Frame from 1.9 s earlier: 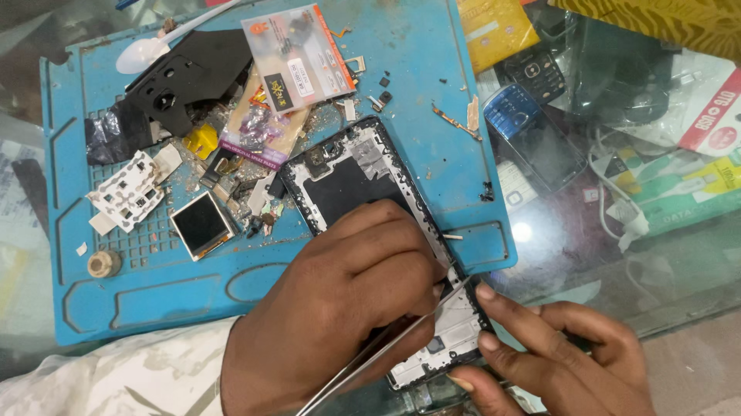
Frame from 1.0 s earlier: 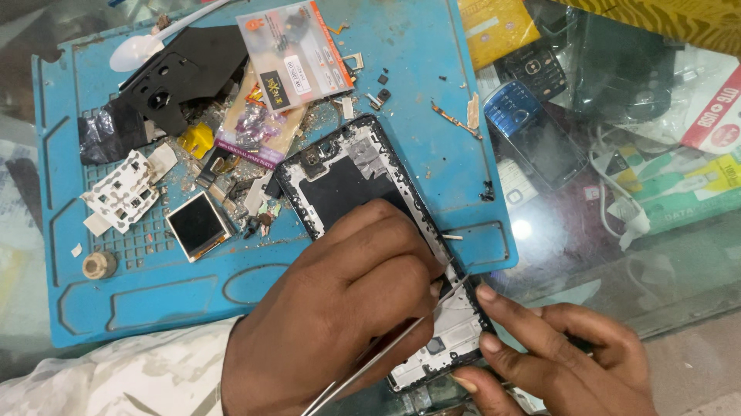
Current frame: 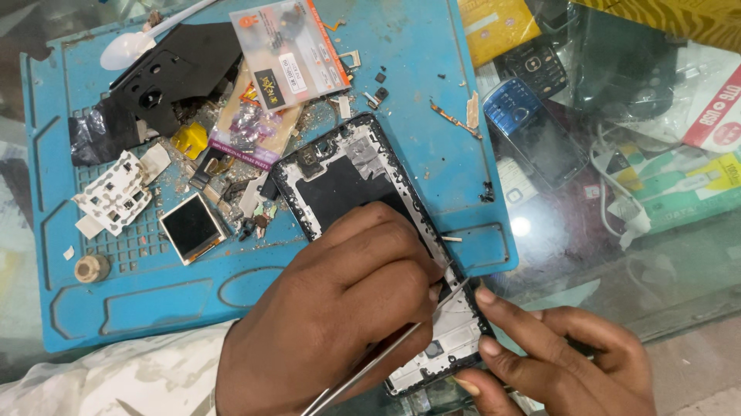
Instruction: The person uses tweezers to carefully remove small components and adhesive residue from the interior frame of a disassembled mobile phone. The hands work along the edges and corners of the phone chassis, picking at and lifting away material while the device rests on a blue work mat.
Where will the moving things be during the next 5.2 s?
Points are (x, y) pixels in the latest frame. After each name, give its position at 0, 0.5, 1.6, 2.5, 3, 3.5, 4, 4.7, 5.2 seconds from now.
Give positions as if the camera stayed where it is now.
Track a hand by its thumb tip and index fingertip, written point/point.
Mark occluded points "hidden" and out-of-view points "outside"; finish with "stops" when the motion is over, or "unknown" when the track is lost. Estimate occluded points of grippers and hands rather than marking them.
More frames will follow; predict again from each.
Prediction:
metal tweezers: (382, 352) (384, 353) (384, 361) (319, 325) (311, 335) (317, 336) (315, 345) (323, 344) (330, 343)
left hand: (443, 326)/(417, 312) (443, 323)/(418, 317) (444, 333)/(421, 321) (409, 287)/(393, 271) (410, 293)/(391, 273) (409, 292)/(390, 272) (407, 299)/(388, 268) (419, 303)/(394, 270) (418, 302)/(403, 279)
right hand: (461, 371)/(502, 361) (457, 369)/(499, 367) (461, 366)/(497, 368) (494, 289)/(500, 263) (467, 279)/(497, 266) (476, 292)/(485, 280) (476, 282)/(490, 254) (494, 263)/(497, 240) (567, 285)/(556, 256)

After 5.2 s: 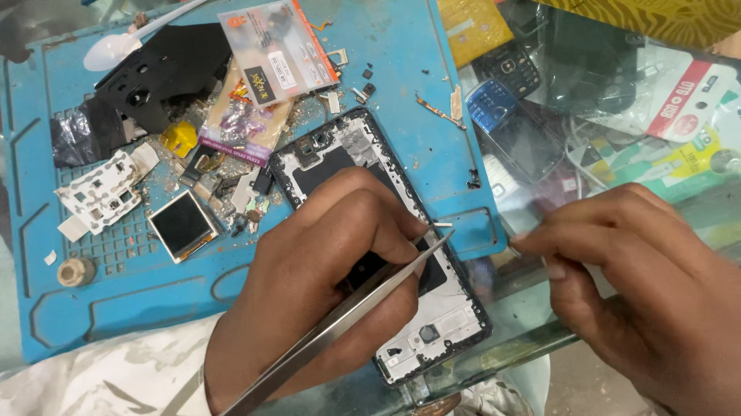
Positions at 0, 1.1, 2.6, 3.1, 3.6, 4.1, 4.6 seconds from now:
metal tweezers: (330, 329) (332, 335) (370, 377) (382, 381) (398, 378) (407, 380) (396, 365)
left hand: (415, 285)/(400, 263) (411, 291)/(403, 266) (430, 346)/(457, 311) (449, 343)/(464, 306) (451, 358)/(432, 341) (452, 370)/(433, 360) (448, 345)/(430, 336)
right hand: (552, 266)/(541, 238) (632, 219)/(677, 194) (467, 383)/(489, 332) (465, 378)/(490, 327) (467, 369)/(491, 325) (466, 368)/(483, 317) (465, 380)/(478, 326)

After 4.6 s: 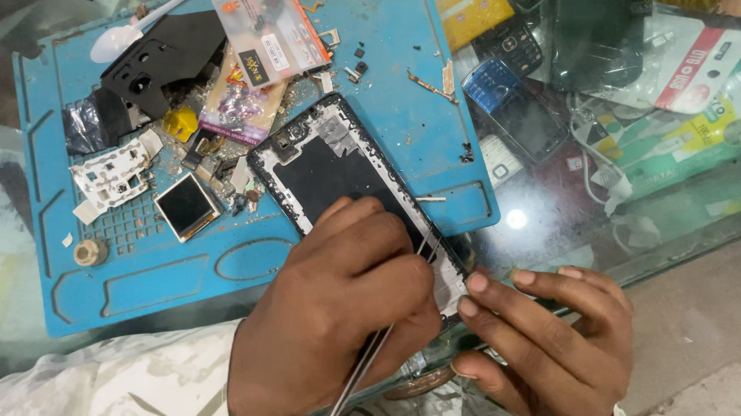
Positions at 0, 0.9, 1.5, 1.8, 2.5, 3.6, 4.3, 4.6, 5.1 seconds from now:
metal tweezers: (377, 337) (369, 328) (372, 324) (394, 372) (405, 352) (401, 334) (401, 342) (397, 353) (419, 357)
disassembled smartphone chassis: (364, 224) (365, 222) (366, 222) (347, 217) stops
left hand: (432, 320)/(409, 309) (427, 297)/(404, 294) (425, 312)/(399, 297) (438, 368)/(417, 341) (441, 349)/(432, 326) (445, 300)/(417, 315) (450, 310)/(415, 322) (451, 312)/(422, 328) (459, 330)/(446, 339)
right hand: (454, 358)/(469, 307) (459, 357)/(472, 307) (462, 366)/(474, 310) (472, 370)/(492, 309) (542, 388)/(560, 374) outside (562, 355)/(558, 345) (555, 364)/(543, 372) (547, 318)/(553, 309)

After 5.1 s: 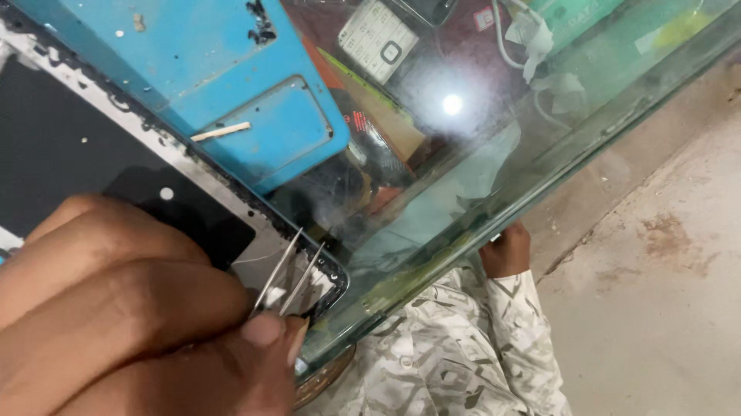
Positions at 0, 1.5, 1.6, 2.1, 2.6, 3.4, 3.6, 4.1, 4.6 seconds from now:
metal tweezers: (214, 399) hidden hidden hidden hidden outside outside outside outside
right hand: (475, 215)/(480, 204) (458, 296)/(466, 273) (452, 305)/(459, 273) (462, 314)/(466, 282) (422, 292)/(425, 257) outside outside outside unknown

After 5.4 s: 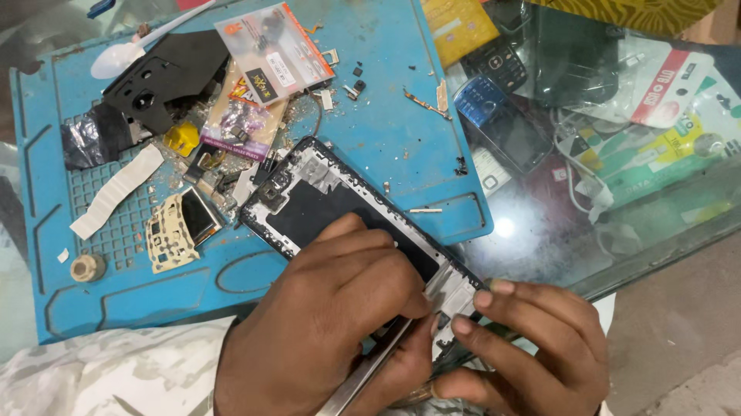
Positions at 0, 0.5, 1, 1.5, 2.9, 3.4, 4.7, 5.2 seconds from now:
metal tweezers: (382, 349) (372, 343) (372, 337) (370, 340) (383, 338) (377, 337) (380, 336) (386, 334)
left hand: (425, 331)/(412, 311) (422, 320)/(409, 310) (422, 321)/(394, 313) (416, 312)/(390, 307) (426, 317)/(400, 293) (417, 323)/(389, 310) (424, 317)/(395, 301) (427, 321)/(399, 300)
right hand: (431, 386)/(462, 326) (456, 389)/(462, 342) (461, 374)/(464, 344) (457, 384)/(461, 341) (453, 376)/(462, 351) (461, 384)/(464, 342) (459, 368)/(462, 345) (460, 378)/(465, 354)

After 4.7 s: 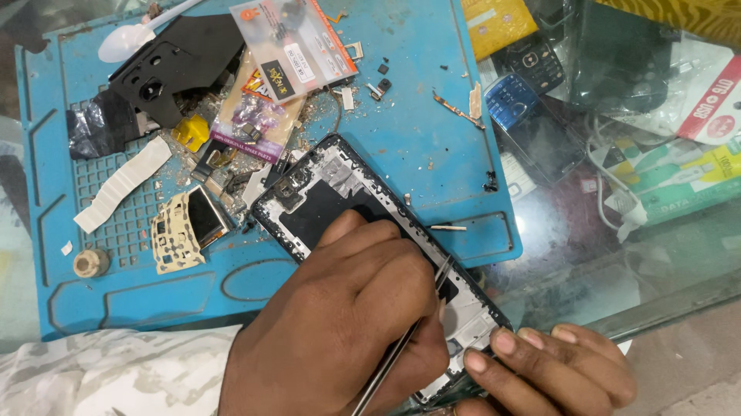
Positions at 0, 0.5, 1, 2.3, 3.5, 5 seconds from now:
metal tweezers: (390, 356) (396, 354) (396, 353) (367, 359) (345, 298) (334, 315)
disassembled smartphone chassis: (383, 268) (383, 268) (383, 268) (397, 269) (389, 264) (393, 279)
left hand: (437, 336)/(407, 319) (441, 341)/(412, 319) (435, 353)/(404, 330) (456, 315)/(464, 288) (405, 298)/(396, 271) (409, 289)/(400, 273)
right hand: (470, 384)/(473, 359) (469, 392)/(476, 368) (464, 387)/(473, 363) (430, 405)/(486, 339) (436, 337)/(496, 258) (411, 374)/(499, 274)

